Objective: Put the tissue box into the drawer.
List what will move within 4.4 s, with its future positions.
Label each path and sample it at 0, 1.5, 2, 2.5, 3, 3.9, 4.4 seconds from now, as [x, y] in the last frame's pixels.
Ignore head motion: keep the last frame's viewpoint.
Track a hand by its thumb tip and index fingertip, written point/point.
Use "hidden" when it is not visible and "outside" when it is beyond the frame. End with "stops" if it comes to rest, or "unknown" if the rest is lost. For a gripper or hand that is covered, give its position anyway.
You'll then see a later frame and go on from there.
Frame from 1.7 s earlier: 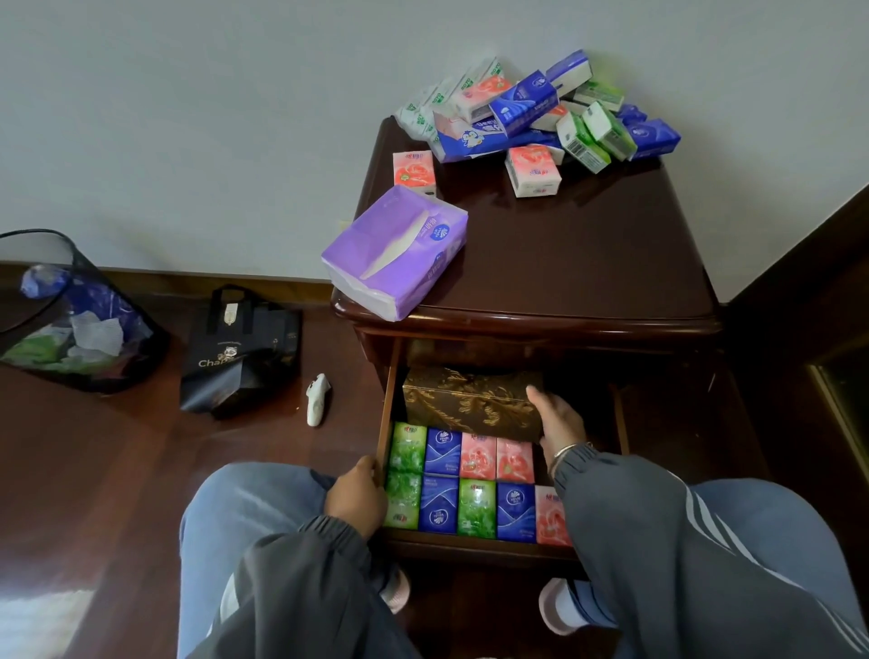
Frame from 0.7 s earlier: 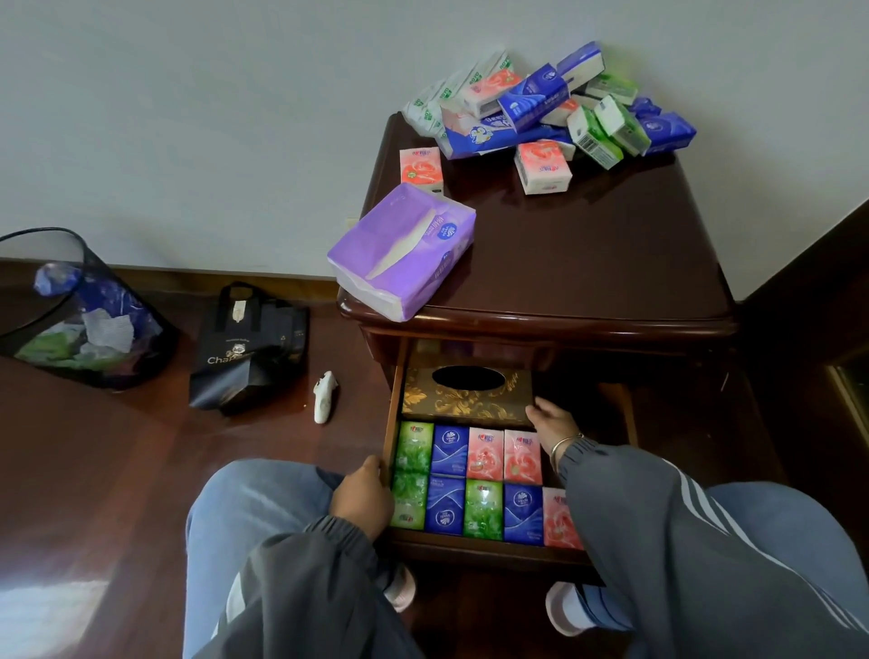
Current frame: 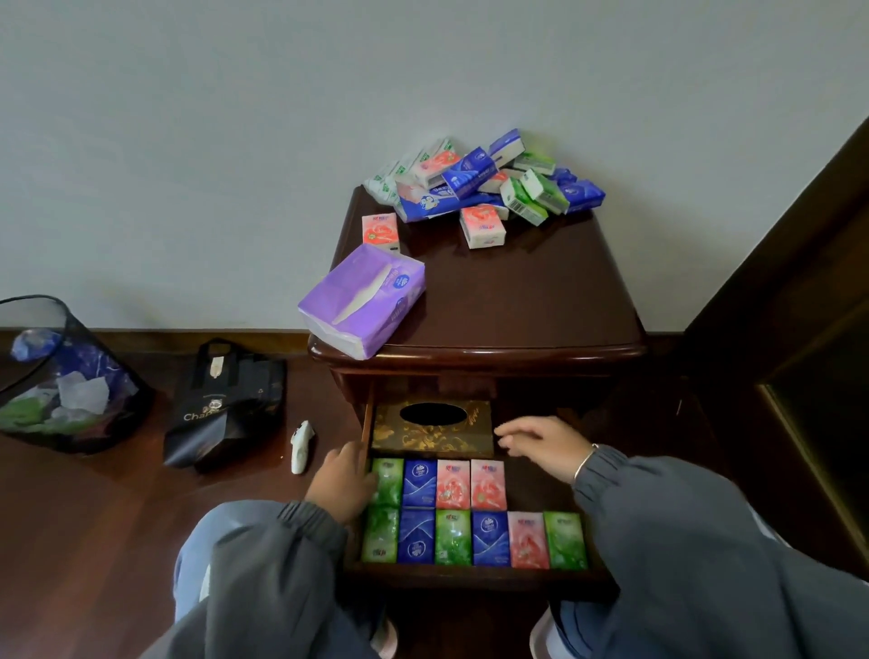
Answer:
pink pocket tissue pack: [380, 231] [386, 225] [404, 216] [481, 284] [484, 300] [475, 379] [432, 531]
pink pocket tissue pack: [482, 226] [495, 243] [491, 222] [473, 248] [474, 267] [473, 336] [431, 492]
pair of green pocket tissue packs: [534, 196] [534, 196] [534, 196] [534, 196] [525, 193] [585, 383] [536, 474]
left hand: [373, 470]/[359, 449] [398, 232]/[375, 227] [425, 213]/[404, 220] [482, 232]/[492, 243] [476, 254]/[478, 258] [484, 328]/[483, 320] [447, 488]/[440, 485]
right hand: [505, 439]/[494, 435] [487, 260]/[505, 245] [475, 240]/[505, 220] [496, 252]/[499, 231] [519, 220]/[549, 178] [599, 380]/[592, 377] [540, 462]/[542, 462]

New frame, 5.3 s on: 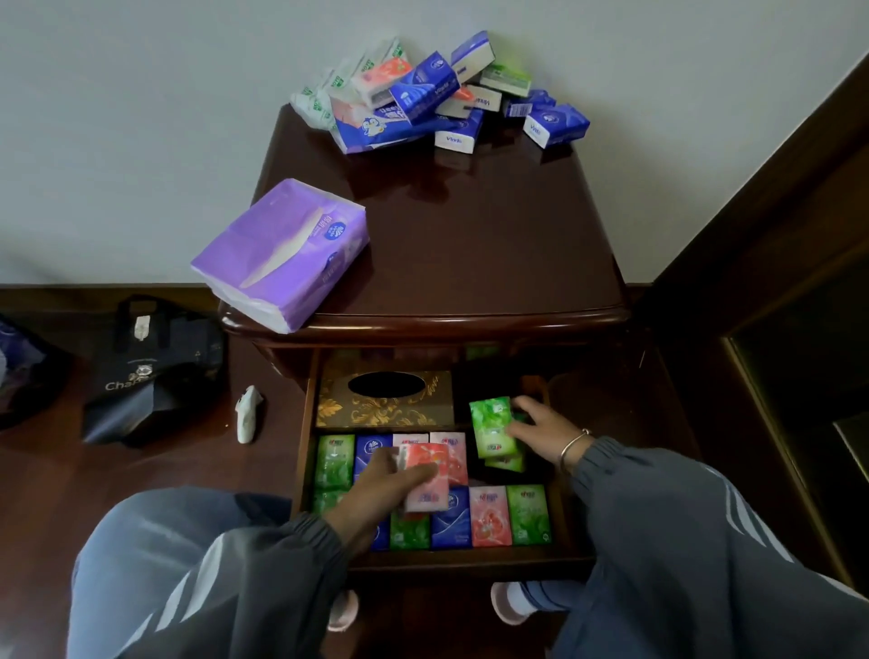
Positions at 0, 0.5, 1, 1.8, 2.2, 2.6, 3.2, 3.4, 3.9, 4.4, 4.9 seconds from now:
pink pocket tissue pack: [426, 476] [514, 452] hidden hidden [497, 467] [487, 467] stops
pair of green pocket tissue packs: [496, 431] [569, 399] [560, 402] [564, 407] [553, 415] [494, 441] [514, 436] [524, 438] [523, 452] [523, 458] [515, 456]
left hand: [433, 470]/[416, 458] [521, 444]/[494, 412] [495, 460]/[523, 431] [499, 452]/[496, 428] [487, 453]/[503, 413] [480, 402]/[491, 417] [520, 420]/[489, 400] [526, 421]/[502, 397] [527, 441]/[503, 419] [532, 451]/[525, 420] [518, 449]/[513, 427]
right hand: [503, 425]/[498, 406] [579, 395]/[578, 382] [569, 399]/[568, 382] [573, 405]/[572, 391] [562, 411]/[562, 396] [503, 439]/[498, 418] [543, 458]/[548, 469] [544, 462]/[554, 475] [544, 461]/[556, 473] [543, 462]/[561, 474] [541, 460]/[549, 473]

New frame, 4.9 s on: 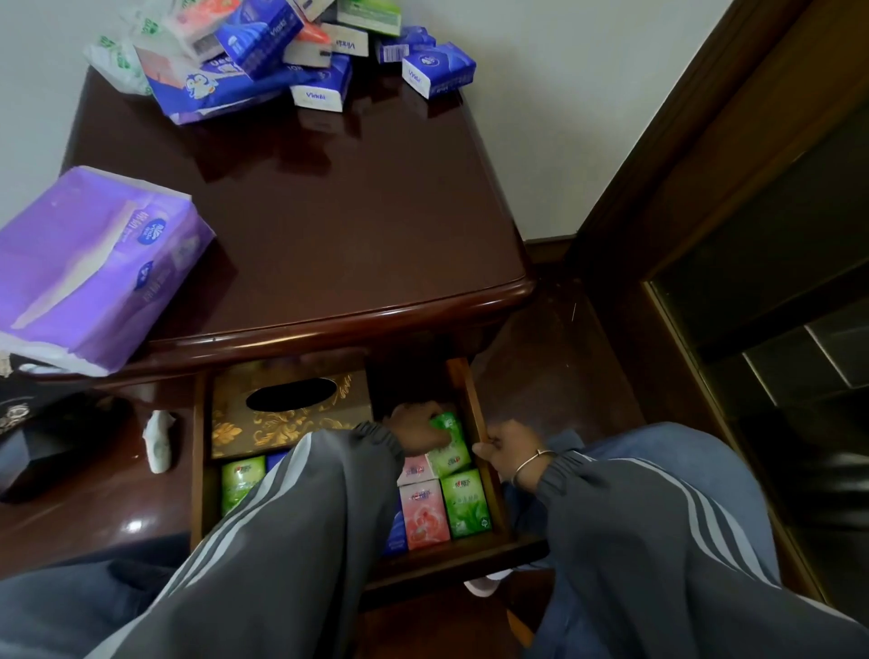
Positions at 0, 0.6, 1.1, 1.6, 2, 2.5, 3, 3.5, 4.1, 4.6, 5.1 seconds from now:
wooden upper drawer: hidden hidden hidden hidden [346, 331] [345, 321] [355, 345] [349, 379] [355, 425] [387, 409] [387, 409]
left hand: [448, 437]/[442, 412] [456, 416]/[455, 400] [447, 438]/[443, 407] [378, 428]/[385, 410] [196, 513]/[164, 482] [144, 416]/[101, 379] [65, 450]/[102, 406] [220, 530]/[232, 500] [231, 598]/[219, 622] [172, 508]/[202, 479] [90, 72]/[93, 43]
right hand: [471, 445]/[482, 456] [474, 445]/[487, 458] [472, 444]/[480, 452] [474, 443]/[480, 444] [473, 440]/[486, 429] [463, 338]/[508, 305] [524, 357]/[512, 359] [422, 486]/[418, 446] [411, 602]/[485, 596] [414, 453]/[403, 445] [438, 108]/[455, 65]

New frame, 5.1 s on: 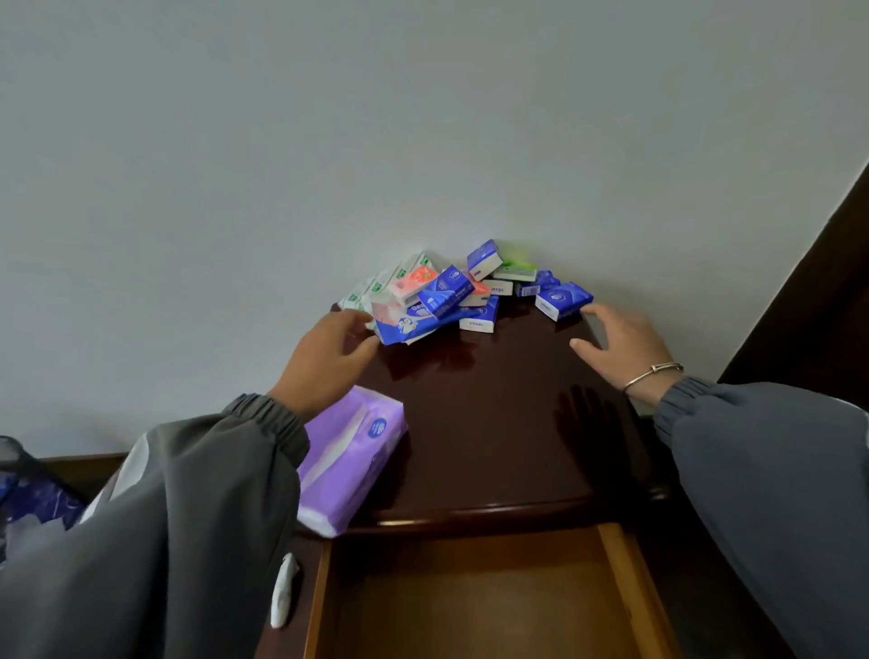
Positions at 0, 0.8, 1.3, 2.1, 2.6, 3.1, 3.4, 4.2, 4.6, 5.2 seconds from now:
blue pocket tissue pack: [479, 315] [480, 313] [499, 343] [502, 403] [378, 341] [376, 349] [396, 346] [404, 355] [423, 498] [408, 537]
blue pocket tissue pack: [563, 300] [555, 312] [561, 363] [541, 388] [391, 371] [386, 374] [401, 376] [428, 395] [450, 549] [424, 612]
blue pocket tissue pack: [445, 291] [445, 291] [445, 291] [445, 291] [466, 371] [498, 293] [485, 258] [526, 353] [540, 490] [516, 587]
blue pocket tissue pack: [483, 260] [483, 260] [483, 260] [483, 260] [483, 260] [483, 260] [488, 283] [488, 367] [500, 507] [476, 598]
left hand: [374, 339]/[373, 320] [518, 335]/[504, 311] [518, 362]/[506, 369] [512, 379]/[511, 393] [408, 352]/[399, 353] [394, 355]/[392, 358] [410, 360]/[403, 353] [442, 369]/[434, 362] [473, 509]/[481, 488] [480, 594]/[446, 548]
right hand: [574, 341]/[584, 311] [546, 331]/[556, 311] [547, 382]/[558, 367] [536, 423]/[545, 361] [454, 390]/[459, 336] [472, 311]/[504, 287] [464, 275]/[500, 247] [493, 362]/[523, 328] [506, 510]/[528, 460] [489, 614]/[504, 551]

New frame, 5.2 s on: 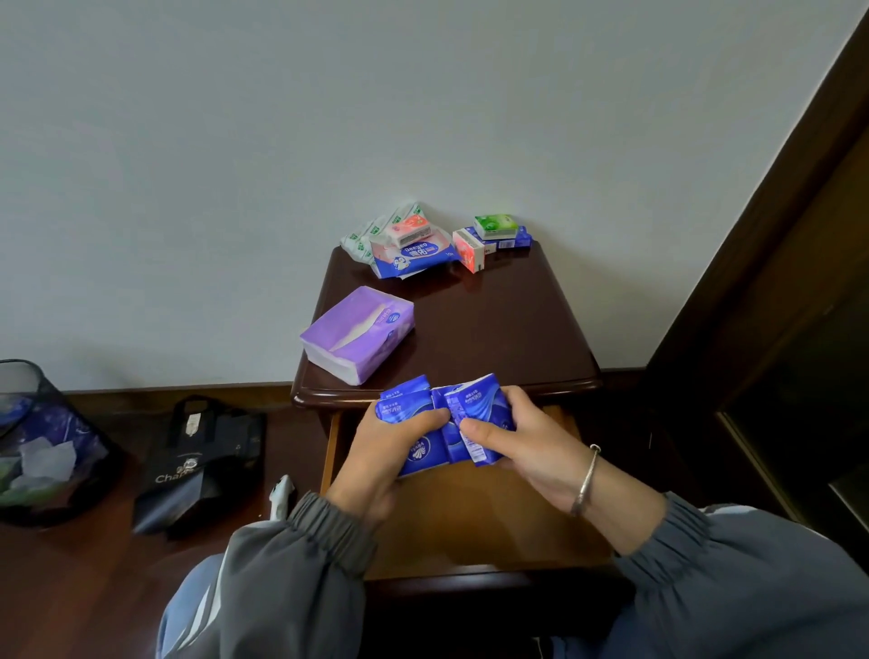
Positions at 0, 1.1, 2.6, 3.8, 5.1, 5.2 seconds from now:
blue pocket tissue pack: [403, 387] [399, 432] [283, 458] hidden hidden hidden
blue pocket tissue pack: [414, 432] [393, 478] [299, 482] [413, 488] [390, 535] [390, 535]
blue pocket tissue pack: [479, 417] [456, 467] [352, 533] [346, 539] stops
blue pocket tissue pack: [451, 421] [433, 473] [356, 573] hidden hidden hidden
left hand: [454, 410]/[430, 399] [432, 467]/[418, 450] [303, 449]/[307, 456] [336, 469]/[326, 467] [310, 424]/[307, 410] [306, 382]/[306, 369]
right hand: [459, 422]/[472, 396] [451, 450]/[454, 416] [358, 535]/[363, 489] [415, 485]/[409, 469] [463, 448]/[449, 440] [496, 391]/[485, 380]

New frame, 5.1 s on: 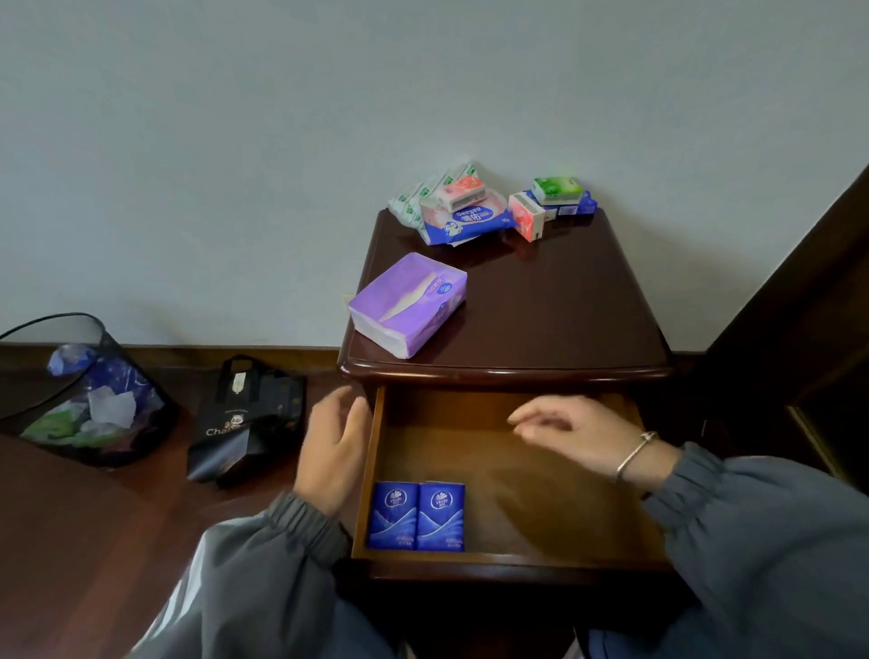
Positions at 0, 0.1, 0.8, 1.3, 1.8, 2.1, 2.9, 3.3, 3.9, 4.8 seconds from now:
pink pocket tissue pack: [460, 192] [460, 192] [469, 186] [464, 183] [506, 196] [490, 223] [469, 209] [464, 209] hidden hidden
pink pocket tissue pack: [527, 215] [527, 215] [525, 203] [543, 194] [553, 182] [515, 229] [472, 228] [470, 226] [479, 214] [435, 269]
green pocket tissue pack: [557, 189] [557, 189] [557, 189] [557, 189] [557, 189] [557, 189] [543, 197] [546, 265] [557, 271] [553, 247]
blue pocket tissue pack: [542, 208] [542, 208] [542, 208] [542, 208] [542, 208] [542, 208] [527, 206] [524, 282] [518, 308] [518, 308]
blue pocket tissue pack: [576, 205] [576, 205] [576, 205] [576, 205] [576, 205] [576, 205] hidden hidden hidden [575, 289]
left hand: [359, 396]/[355, 380] [357, 353]/[356, 339] [460, 179]/[445, 169] [480, 191]/[449, 179] [506, 197]/[525, 180] [509, 208]/[512, 223] [462, 215]/[462, 219] [461, 215]/[459, 217] [470, 199]/[465, 207] [424, 252]/[423, 266]
right hand: [520, 433]/[505, 422] [559, 373]/[547, 361] [512, 217]/[533, 202] [545, 198]/[552, 193] [553, 183]/[558, 172] [530, 220]/[525, 213] [526, 215]/[539, 189] [529, 293]/[532, 254] [549, 296]/[545, 254] [564, 303]/[585, 279]

